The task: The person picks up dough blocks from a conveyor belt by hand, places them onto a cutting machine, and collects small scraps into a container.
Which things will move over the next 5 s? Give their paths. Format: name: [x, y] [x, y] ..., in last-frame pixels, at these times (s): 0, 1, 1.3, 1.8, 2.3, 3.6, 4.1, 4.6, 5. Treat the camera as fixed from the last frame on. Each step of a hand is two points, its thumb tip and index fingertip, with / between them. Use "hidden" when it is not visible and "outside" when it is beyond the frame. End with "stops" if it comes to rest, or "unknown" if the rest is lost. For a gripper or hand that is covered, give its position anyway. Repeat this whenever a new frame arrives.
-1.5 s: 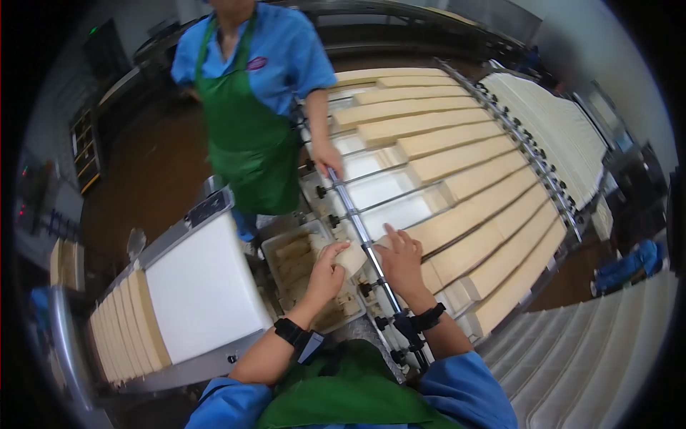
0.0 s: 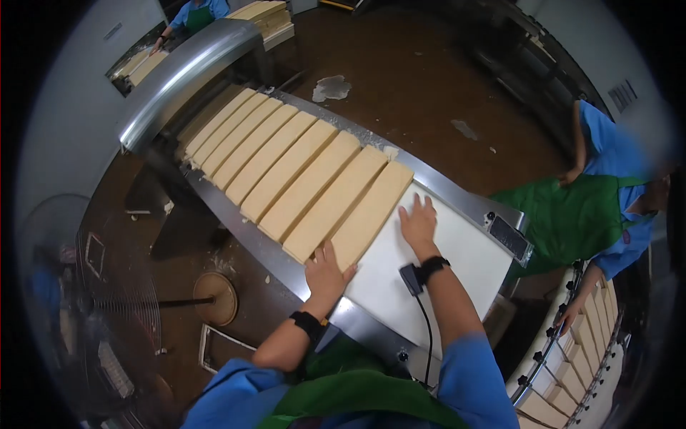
long dough block: [370, 218] [518, 347] [553, 384] [553, 388] [566, 399] hidden hidden [556, 395] [556, 395]
long dough block: [338, 204] [338, 204] [338, 204] [338, 204] [338, 204] [377, 227] [375, 241] [466, 311] [542, 354]
left hand: [356, 269]/[326, 241] [449, 343]/[458, 316] [521, 376]/[545, 358] [538, 382]/[555, 367] [543, 380]/[555, 372] [350, 291]/[327, 259] [361, 294]/[333, 261] [430, 341]/[434, 308] [526, 361]/[548, 345]
right hand: [400, 210]/[417, 195] [522, 328]/[535, 338] [561, 381]/[557, 390] [558, 388]/[552, 390] [557, 383]/[562, 380] [471, 278]/[476, 268] [395, 191]/[415, 179] [504, 295]/[524, 304] [570, 365]/[569, 376]

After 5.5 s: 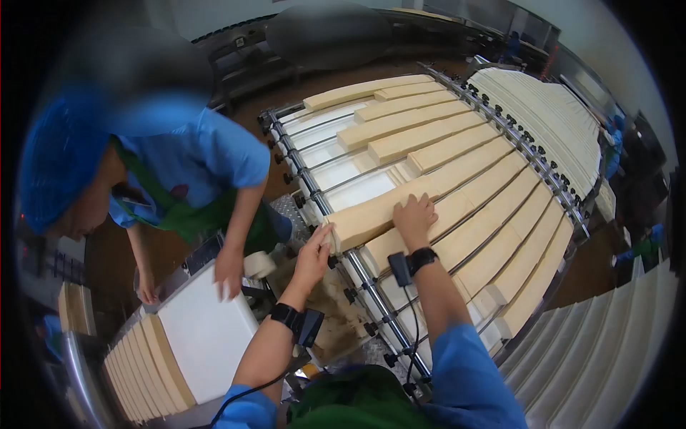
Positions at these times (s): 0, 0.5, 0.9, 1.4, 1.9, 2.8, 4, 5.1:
long dough block: [381, 214] [373, 229] [379, 228] [382, 225] [385, 226] [395, 223] hidden hidden
left hand: [329, 246]/[328, 222] [294, 316]/[293, 301] [243, 404]/[234, 396] outside [271, 427]/[269, 426] [282, 385]/[261, 375] [274, 388]/[260, 382] [182, 398]/[172, 404]
right hand: [397, 205]/[412, 194] [336, 241]/[329, 227] [335, 245]/[331, 231] [336, 246]/[334, 232] [337, 244]/[334, 231] [336, 243]/[334, 240] [344, 241]/[341, 231] [202, 310]/[207, 301]

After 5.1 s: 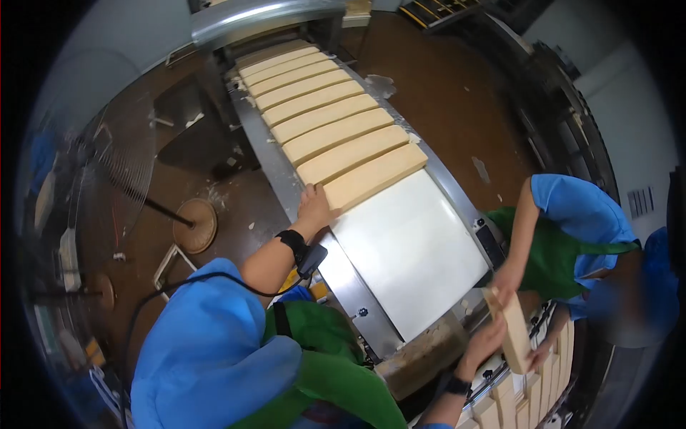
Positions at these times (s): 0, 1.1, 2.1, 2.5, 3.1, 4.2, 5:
long dough block: [375, 177] [420, 236] outside outside outside hidden hidden
long dough block: [338, 131] [338, 131] [338, 131] [338, 131] [338, 131] [368, 174] [372, 191]
left hand: [339, 213]/[320, 187] [368, 254]/[372, 221] outside outside [434, 411]/[442, 410] [331, 210]/[318, 176] [344, 218]/[334, 181]
right hand: [500, 320]/[498, 315] [445, 227]/[466, 236] outside outside outside [431, 275]/[435, 271] [406, 158]/[422, 160]

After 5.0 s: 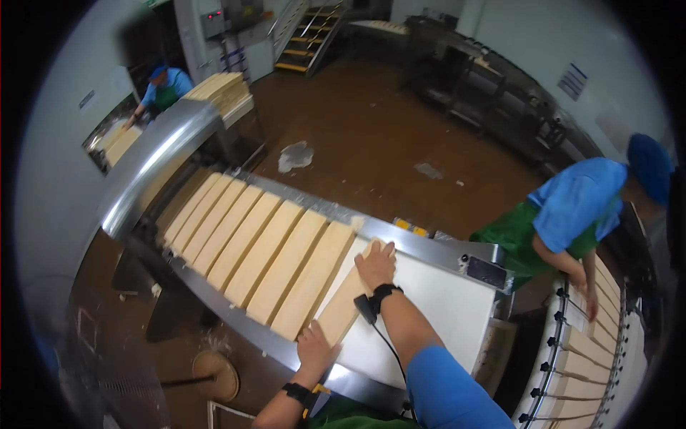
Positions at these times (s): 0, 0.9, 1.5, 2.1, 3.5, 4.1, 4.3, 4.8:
long dough block: [348, 295] outside outside outside hidden hidden hidden outside
long dough block: [286, 265] hidden hidden hidden [329, 282] [368, 309] [426, 336] [541, 418]
left hand: [340, 346]/[310, 321] outside outside [513, 427]/[517, 419] [316, 341]/[287, 312] [344, 356]/[323, 326] [392, 377]/[379, 346] [503, 421]/[526, 399]
right hand: [360, 256]/[377, 245] outside outside outside [355, 270]/[367, 253] [389, 273]/[419, 257] [449, 305]/[480, 296] [554, 412]/[558, 420]

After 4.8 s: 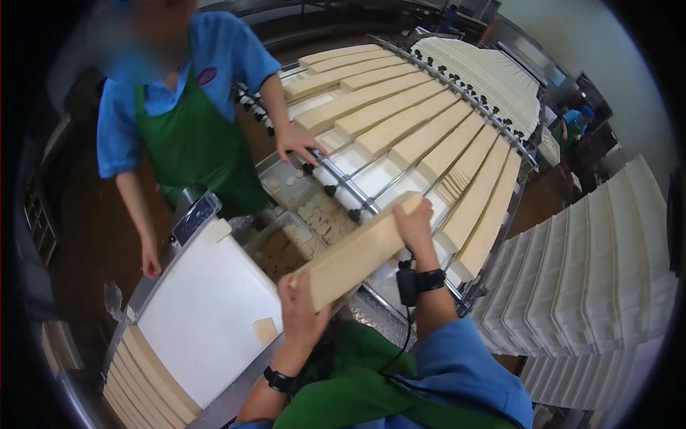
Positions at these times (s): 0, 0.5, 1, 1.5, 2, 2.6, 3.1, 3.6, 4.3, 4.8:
long dough block: [359, 252] [410, 234] [420, 222] [443, 205] [439, 209] stops
small dough scrap: hidden [389, 269] [402, 253] [394, 246] hidden hidden hidden hidden hidden hidden
flat dough scrap: [265, 330] [265, 330] [265, 330] [265, 330] [271, 297] [280, 301] [299, 299] hidden hidden hidden
left hand: [322, 304]/[300, 272] [396, 276]/[396, 250] [407, 260]/[408, 237] [387, 255]/[399, 233] [301, 310]/[302, 306] [291, 308]/[277, 295] [298, 289]/[292, 284] [297, 301]/[297, 297] stops
right hand: [395, 206]/[422, 198] [438, 187]/[444, 190] [446, 185]/[451, 184] [415, 245]/[423, 222] [409, 250]/[411, 239] [406, 247]/[420, 224] [407, 242]/[420, 221] stops

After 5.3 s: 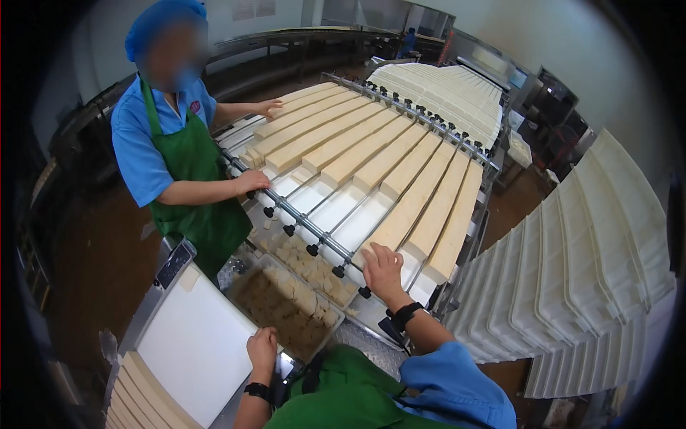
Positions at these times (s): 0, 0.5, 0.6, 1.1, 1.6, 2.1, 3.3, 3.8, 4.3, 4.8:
long dough block: hidden hidden hidden [152, 398] [152, 398] [152, 398] [152, 398] [160, 395] [164, 397] [186, 353]
left hand: [271, 334]/[273, 332] [271, 334]/[273, 332] [271, 334]/[273, 332] [273, 335]/[275, 333] [272, 336]/[274, 333] [277, 341]/[279, 337] [231, 352]/[231, 347] [207, 426]/outside [200, 423]/outside [212, 402]/[189, 398]
right hand: [364, 266]/[365, 250] [355, 260]/[362, 240] [354, 260]/[362, 239] [352, 261]/[369, 238] [359, 256]/[372, 237] [363, 257]/[374, 240] [340, 255]/[347, 232] [194, 334]/[183, 319] [134, 374]/[127, 356] [165, 324]/[167, 297]

